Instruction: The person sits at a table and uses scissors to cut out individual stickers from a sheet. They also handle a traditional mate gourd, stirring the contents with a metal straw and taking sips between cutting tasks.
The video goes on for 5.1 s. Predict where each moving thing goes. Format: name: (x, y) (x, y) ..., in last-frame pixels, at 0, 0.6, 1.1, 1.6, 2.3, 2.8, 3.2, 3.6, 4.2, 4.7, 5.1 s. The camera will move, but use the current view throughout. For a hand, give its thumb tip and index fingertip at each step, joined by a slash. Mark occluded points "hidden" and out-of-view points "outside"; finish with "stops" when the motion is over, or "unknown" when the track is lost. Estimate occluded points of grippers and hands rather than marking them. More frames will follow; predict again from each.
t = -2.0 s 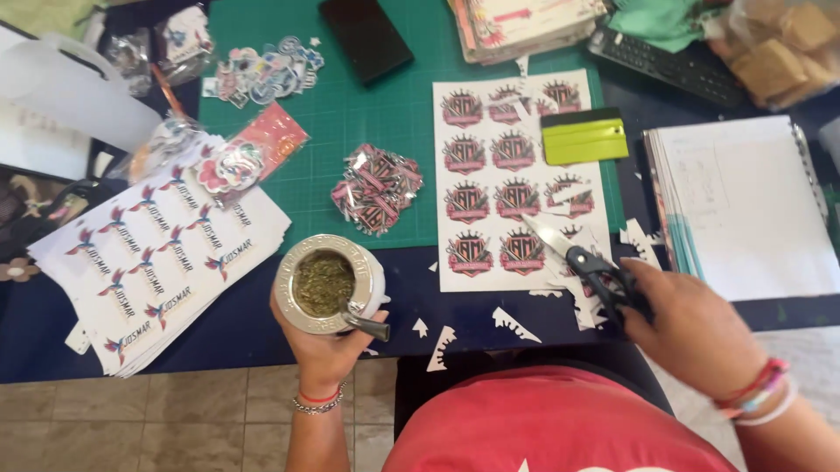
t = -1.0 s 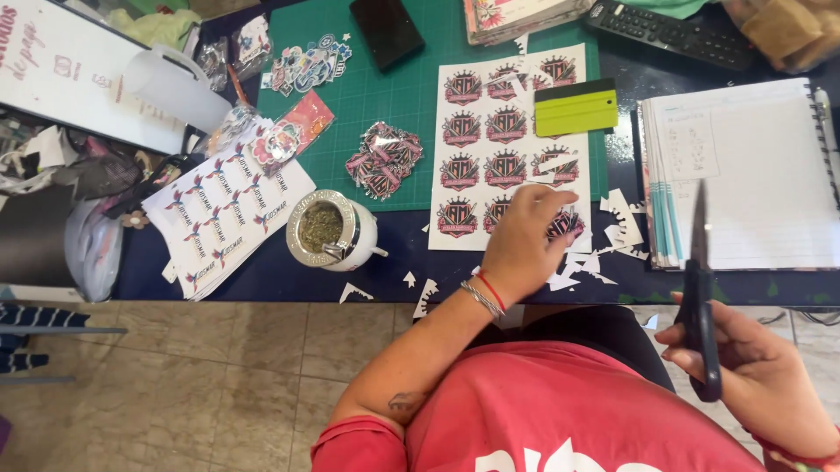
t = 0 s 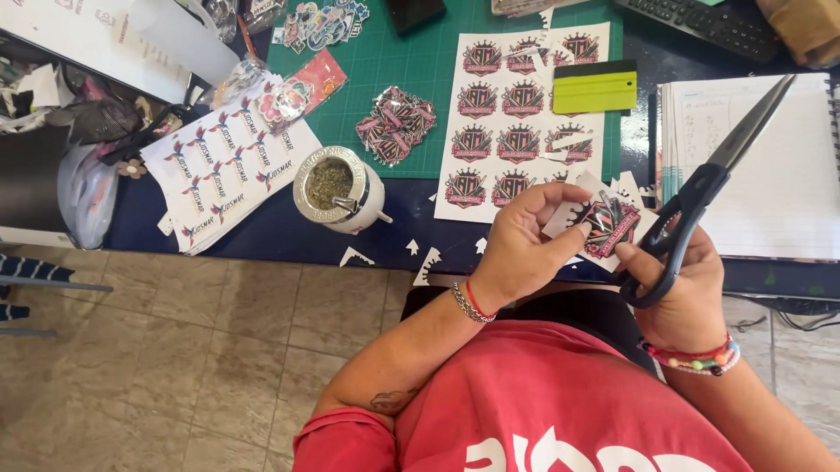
black-handled scissors: (702, 187) (690, 178) (774, 176) hidden hidden hidden hidden hidden hidden hidden hidden
lime green squeegee: (595, 87) (595, 87) (595, 87) (566, 82) (523, 159) (518, 131) (525, 154) (525, 146) (526, 114) (522, 148) (520, 117)
single square-cut pink logo sticker: (604, 223) (553, 209) (523, 147) (520, 142) (522, 146) (523, 148) (521, 147) (520, 147) (522, 150) stops
left hand: (586, 226)/(587, 198) (546, 206)/(541, 184) (533, 157)/(528, 137) (554, 216)/(519, 156) (554, 227)/(511, 153) (554, 224)/(508, 153) (550, 223)/(510, 154) (551, 226)/(510, 157) (548, 224)/(510, 152) (546, 226)/(507, 159) (548, 228)/(510, 160)
right hand: (618, 250)/(657, 236) (639, 250)/(683, 204) (769, 187)/(775, 176) (579, 86)/(571, 77) (546, 160)/(522, 147) (536, 123)/(519, 119) (534, 159)/(521, 142) (536, 144)/(526, 139) (527, 117)/(522, 113) (537, 138)/(524, 142) (534, 117)/(520, 114)

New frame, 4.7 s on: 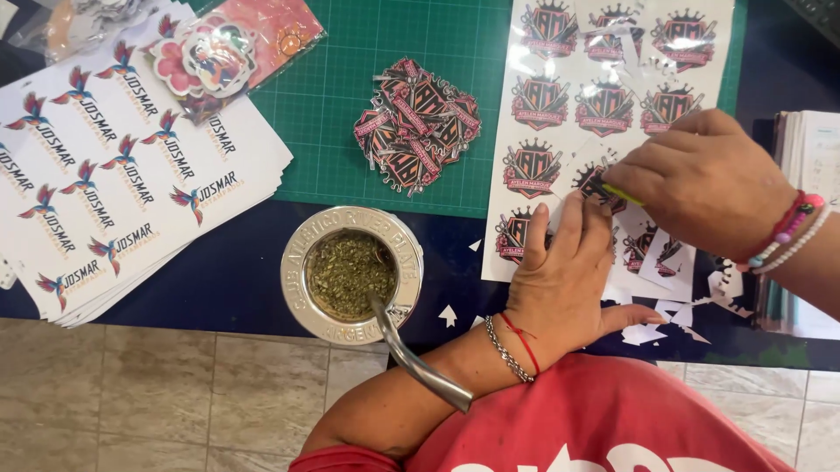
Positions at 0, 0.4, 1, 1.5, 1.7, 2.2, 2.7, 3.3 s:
lime green squeegee: (618, 193) (617, 144) (623, 184) (612, 162) (625, 125) (616, 189) (694, 86) (777, 94)
single square-cut pink logo sticker: (597, 186) (607, 184) (600, 179) (602, 180) (605, 180) (599, 175) (613, 184) (614, 168)
right hand: (635, 177)/(613, 178) (631, 143)/(609, 134) (642, 165)/(614, 169) (627, 147)/(604, 148) (621, 130)/(616, 119) (635, 183)/(616, 181) (728, 102)/(695, 62) (607, 203)/(638, 131)

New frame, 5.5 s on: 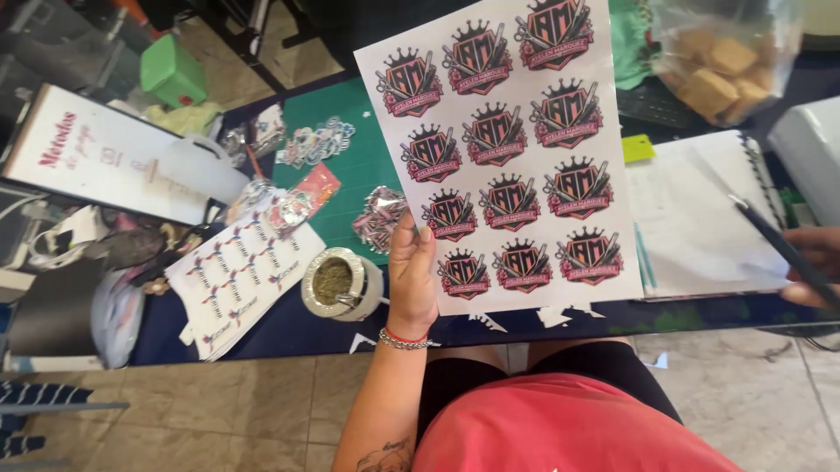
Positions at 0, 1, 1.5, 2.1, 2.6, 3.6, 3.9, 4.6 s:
black-handled scissors: (768, 232) (759, 287) (746, 294) (723, 296) (711, 303) (716, 316) (690, 313) (665, 315)
sheet of pink logo stickers: (501, 155) (549, 182) (552, 185) (578, 189) (584, 197) (571, 240) (577, 244) (568, 247)
left hand: (427, 233)/(419, 204) (443, 246)/(443, 215) (447, 250)/(447, 220) (459, 254)/(463, 222) (462, 258)/(463, 219) (506, 334)/(479, 241) (509, 335)/(482, 243) (513, 338)/(490, 245)
right hand: (788, 294)/(783, 235) (838, 334)/(762, 286) (823, 342)/(742, 286) (802, 349)/(734, 306) (777, 352)/(715, 306) (791, 366)/(723, 313) (762, 358)/(706, 322) (726, 359)/(688, 327)

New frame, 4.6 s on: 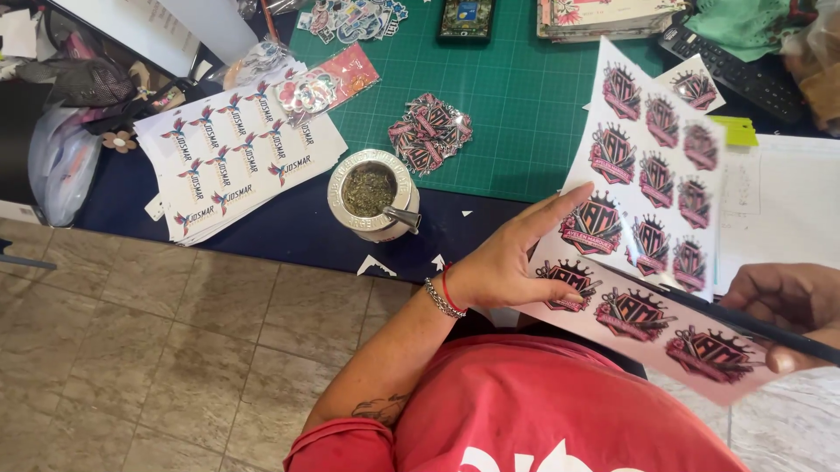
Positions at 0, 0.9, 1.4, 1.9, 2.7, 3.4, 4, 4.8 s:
black-handled scissors: (709, 309) (688, 306) (729, 253) (646, 303) (653, 329) (649, 314) (653, 309) (656, 302)
sheet of pink logo stickers: (648, 216) (654, 218) (619, 172) (565, 73) (686, 115) (685, 134) (701, 152) (717, 192)
left hand: (580, 300)/(589, 191) (581, 309)/(596, 203) (554, 241)/(557, 157) (520, 139)/(533, 98) (603, 114)/(553, 31) (603, 123)/(557, 43) (615, 140)/(574, 61) (640, 174)/(611, 91)
right hand: (770, 366)/(725, 326) (716, 347)/(684, 303) (747, 312)/(729, 246) (654, 357)/(653, 302) (674, 397)/(612, 315) (659, 375)/(613, 316) (657, 372)/(612, 310) (642, 361)/(629, 346)

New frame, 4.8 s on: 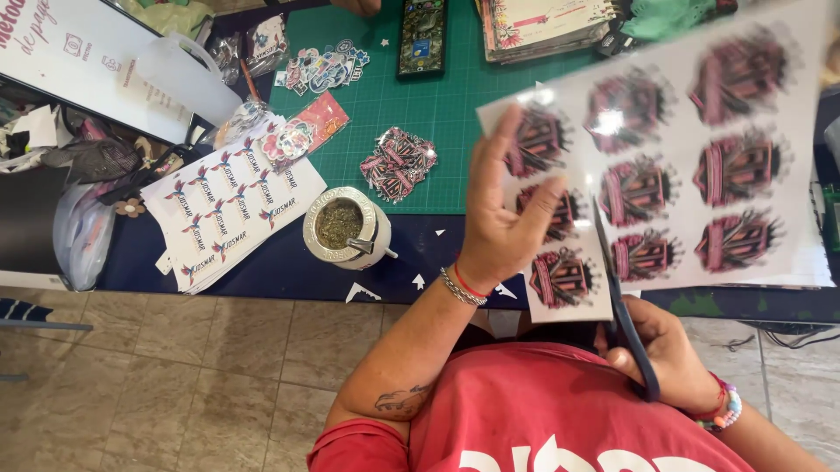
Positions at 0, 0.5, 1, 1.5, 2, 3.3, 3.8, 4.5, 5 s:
black-handled scissors: (617, 295) (615, 291) (617, 280) (622, 275) (622, 262) (546, 215) (529, 212) stops
sheet of pink logo stickers: (637, 186) (628, 187) (634, 198) (640, 206) (637, 210) (560, 211) stops
spiral notebook with lined pages: (807, 243) (807, 243) (807, 243) (807, 243) (807, 243) (807, 243) (744, 172) (804, 192) (802, 189)
left hand: (557, 181)/(513, 113) (555, 182)/(515, 124) (564, 197)/(525, 134) (575, 205)/(535, 141) (583, 216)/(545, 152) (533, 238)/(518, 184) (551, 290)/(554, 235) (547, 313)/(528, 245) (551, 313)/(529, 248)
right hand: (611, 354)/(605, 341) (603, 352)/(605, 308) (597, 334)/(603, 295) (604, 325)/(605, 294) (595, 332)/(608, 286) (553, 259)/(562, 231) (696, 287)/(691, 242) outside (717, 258)/(738, 223)

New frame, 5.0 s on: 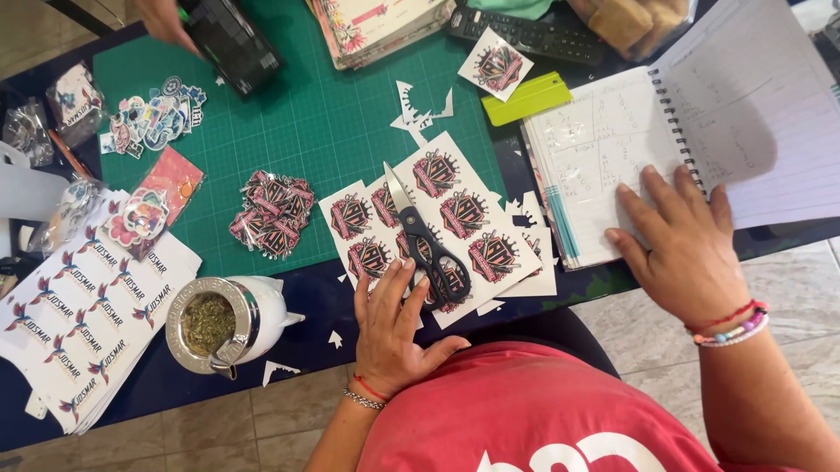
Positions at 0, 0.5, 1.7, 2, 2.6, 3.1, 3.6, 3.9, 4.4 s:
left hand: (469, 344)/(427, 284) (469, 343)/(427, 282) (464, 345)/(425, 276) (464, 346)/(425, 277) (464, 345)/(424, 277) (460, 346)/(421, 277) (457, 351)/(420, 287) (384, 381)/(357, 373) (284, 353)/(170, 333)
right hand: (613, 235)/(623, 192) (588, 212)/(631, 159) (565, 217)/(592, 183) (551, 195)/(582, 133) (551, 204)/(571, 127) (558, 175)/(564, 144) (597, 168)/(585, 148) (513, 271)/(514, 266) (536, 289)/(544, 291)

